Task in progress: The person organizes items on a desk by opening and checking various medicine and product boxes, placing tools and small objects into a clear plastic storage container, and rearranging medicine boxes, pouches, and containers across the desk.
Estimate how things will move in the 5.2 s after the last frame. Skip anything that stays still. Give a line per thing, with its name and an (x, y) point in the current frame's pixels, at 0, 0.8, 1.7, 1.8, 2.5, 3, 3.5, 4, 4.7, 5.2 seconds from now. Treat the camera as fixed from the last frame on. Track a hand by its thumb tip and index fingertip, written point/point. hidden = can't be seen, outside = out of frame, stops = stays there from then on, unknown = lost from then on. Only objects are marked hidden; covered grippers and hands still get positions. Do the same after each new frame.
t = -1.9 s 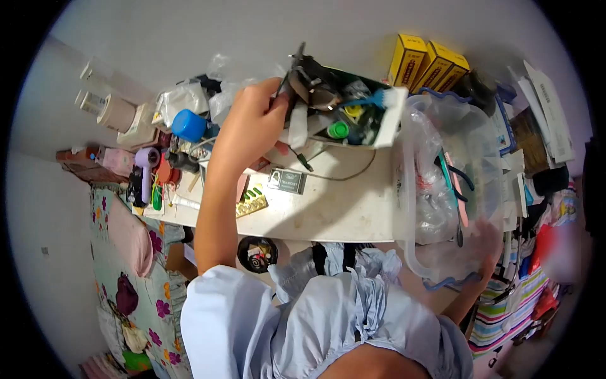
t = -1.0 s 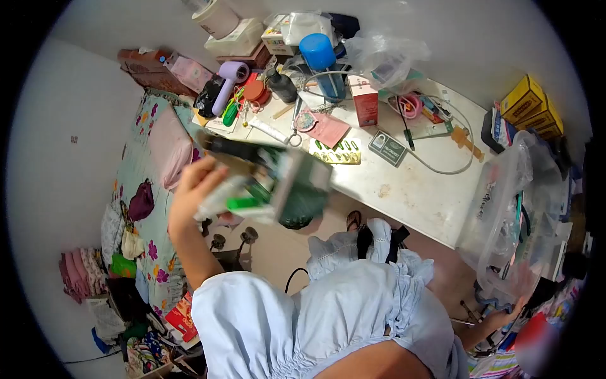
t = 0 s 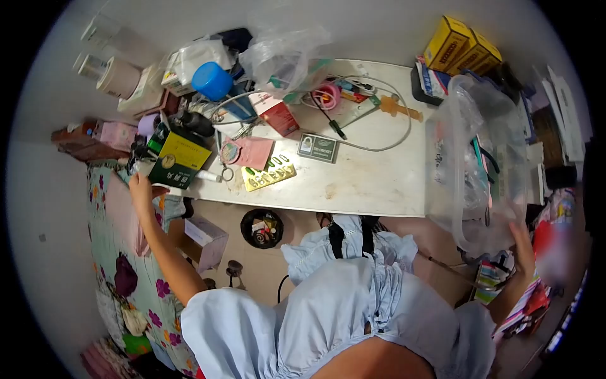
clear plastic storage bin: (476, 166) (488, 209) (474, 205) (471, 200) (458, 170) (456, 167) (467, 183) (471, 232) (479, 219) (484, 212)
tan massage scraper: (400, 109) (417, 114) (380, 95) (377, 112) (170, 165) (213, 152) (238, 145) stops
left hand: (141, 162)/(153, 168) (409, 122)/(413, 106) (358, 72)/(374, 64) (349, 96)/(371, 76) (159, 177)/(148, 152) (226, 163)/(236, 152) (304, 152)/(317, 134) (467, 122)/(458, 122) (439, 108)/(430, 96) (460, 62)/(436, 21)
right hand: (512, 221)/(511, 199) (499, 287)/(498, 245) (489, 281)/(490, 245) (488, 278)/(489, 242) (496, 239)/(493, 204) (497, 237)/(492, 205) (491, 259)/(492, 221) (474, 299)/(474, 296) (488, 290)/(495, 254) (499, 282)/(498, 254)

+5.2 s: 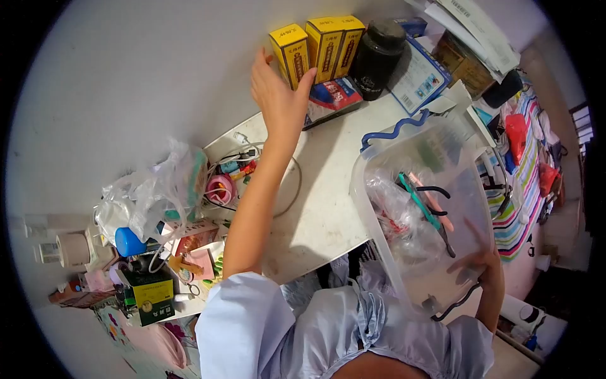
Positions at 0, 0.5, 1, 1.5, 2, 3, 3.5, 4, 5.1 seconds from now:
clear plastic storage bin: (423, 210) (426, 213) (413, 200) (393, 170) stops
yellow medicine box: (291, 55) (293, 52) (284, 59) (317, 189) (430, 217) (418, 245) (220, 230) (213, 245) (220, 247)
yellow medicine box: (324, 49) (324, 49) (324, 49) (324, 49) (324, 49) (324, 49) (324, 49) (315, 54) (253, 244)
left hand: (315, 69)/(263, 47) (316, 63)/(269, 48) (303, 63)/(271, 48) (361, 246)/(252, 166) (381, 296)/(402, 246) (361, 318)/(370, 268) (224, 271)/(188, 214) (218, 273)/(179, 230) (256, 266)/(207, 230)
right hand: (481, 257)/(470, 220) (479, 258)/(470, 229) (472, 242)/(465, 218) (487, 217)/(523, 181) (434, 287)/(438, 190) (423, 328)/(419, 222) (398, 45)/(387, 23) (334, 46)/(310, 26) (219, 232)/(196, 201)

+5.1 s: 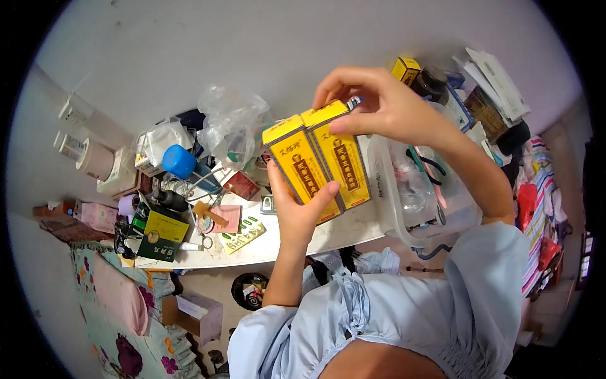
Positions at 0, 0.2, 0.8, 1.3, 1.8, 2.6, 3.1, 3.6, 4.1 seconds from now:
yellow medicine box: (298, 166) (285, 177) (180, 277) (194, 231) (200, 206) (207, 223) (221, 222) (232, 218) (223, 227)
yellow medicine box: (339, 156) (324, 165) (182, 248) (202, 209) (210, 187) (210, 193) stops
yellow medicine box: (405, 71) (405, 71) (396, 77) (363, 88) (307, 161) (299, 160) stops
left hand: (331, 178)/(295, 148) (323, 183)/(285, 159) (193, 260)/(172, 259) (215, 220)/(186, 222) (223, 201)/(194, 201) (226, 215)/(191, 209) (229, 233)/(206, 215) (235, 229)/(225, 205) (342, 231)/(353, 208)
right hand: (333, 128)/(322, 107) (322, 150)/(302, 118) (407, 69)/(397, 46) (385, 80)/(366, 52) (315, 161)/(293, 142) (365, 179)/(351, 157) (396, 223)/(386, 212) (494, 204)/(491, 198) (468, 217)/(451, 212)

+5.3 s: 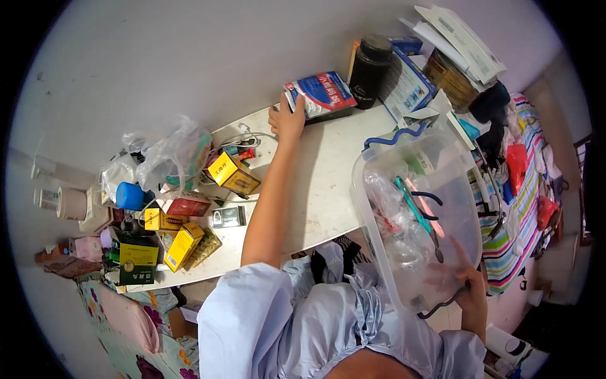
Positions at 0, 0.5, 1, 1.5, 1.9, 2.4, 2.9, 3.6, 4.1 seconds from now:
clear plastic storage bin: (417, 218) (414, 210) (415, 210) (413, 209) (410, 198) (393, 162) (349, 233) stops
blue and red dental floss pouch: (320, 94) (323, 96) (327, 98) (306, 102) (280, 156) (254, 180) (238, 217) (245, 205) (268, 180)
flat black case: (327, 115) (331, 115) (313, 124) (305, 146) hidden hidden hidden hidden hidden
left hand: (303, 95)/(282, 91) (306, 94)/(296, 98) (308, 93)/(301, 99) (286, 117)/(281, 114) (256, 201)/(233, 176) (241, 230)/(211, 204) (241, 257)/(200, 224) (249, 273)/(204, 218) (265, 218)/(236, 195)
right hand: (463, 273)/(456, 237) (462, 266)/(451, 235) (458, 266)/(450, 233) (457, 264)/(448, 233) (455, 249)/(447, 221) (438, 210)/(434, 206) (320, 206)/(310, 162) (310, 196)/(302, 152) (308, 158)/(311, 124)

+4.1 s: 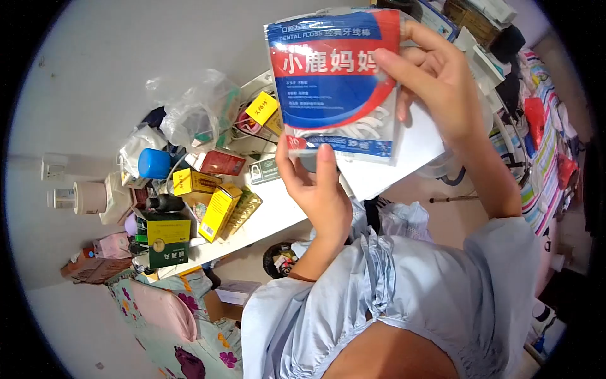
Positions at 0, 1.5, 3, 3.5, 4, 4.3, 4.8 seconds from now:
blue and red dental floss pouch: (336, 85) (378, 49) (323, 124) (294, 205) (253, 261) (280, 219) (277, 207)
flat black case: hidden (315, 90) (253, 115) (289, 117) (305, 153) (312, 169) (321, 188)
left hand: (325, 143)/(285, 127) (298, 137)/(291, 112) (312, 186)/(253, 150) (320, 245)/(272, 183) (255, 283)/(247, 262) (290, 231)/(304, 217) (305, 206)/(317, 200)
right hand: (382, 54)/(372, 31) (419, 23)/(405, 16) (368, 75)/(358, 67) (345, 144)/(344, 125) (303, 229)/(288, 206) (305, 212)/(295, 189) (409, 214)/(387, 201)

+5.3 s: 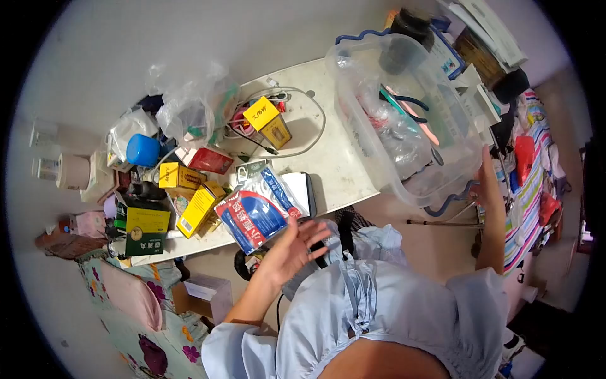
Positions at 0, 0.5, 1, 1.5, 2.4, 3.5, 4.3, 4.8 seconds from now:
clear plastic storage bin: (405, 118) (377, 129) (357, 107) (373, 103) (373, 88) (368, 78) stops
black bottle: (407, 36) (407, 36) (407, 36) (411, 31) (534, 117) (447, 127) stops
orange and red medicine box: (391, 19) (391, 19) (391, 19) (391, 19) (391, 19) (391, 19) (430, 19) (456, 111)
left hand: (289, 214)/(319, 218) (366, 173)/(341, 146) (357, 149)/(334, 124) (373, 173)/(340, 140) (373, 158)/(349, 134) (366, 161)/(335, 120) (332, 165)/(301, 129) (328, 181)/(304, 131)
right hand: (485, 142)/(467, 141) (448, 173)/(434, 170) (477, 44)/(476, 32) (407, 14)/outside (564, 115)/(568, 91) (453, 50)/(451, 26) (441, 9)/outside (475, 79)/outside

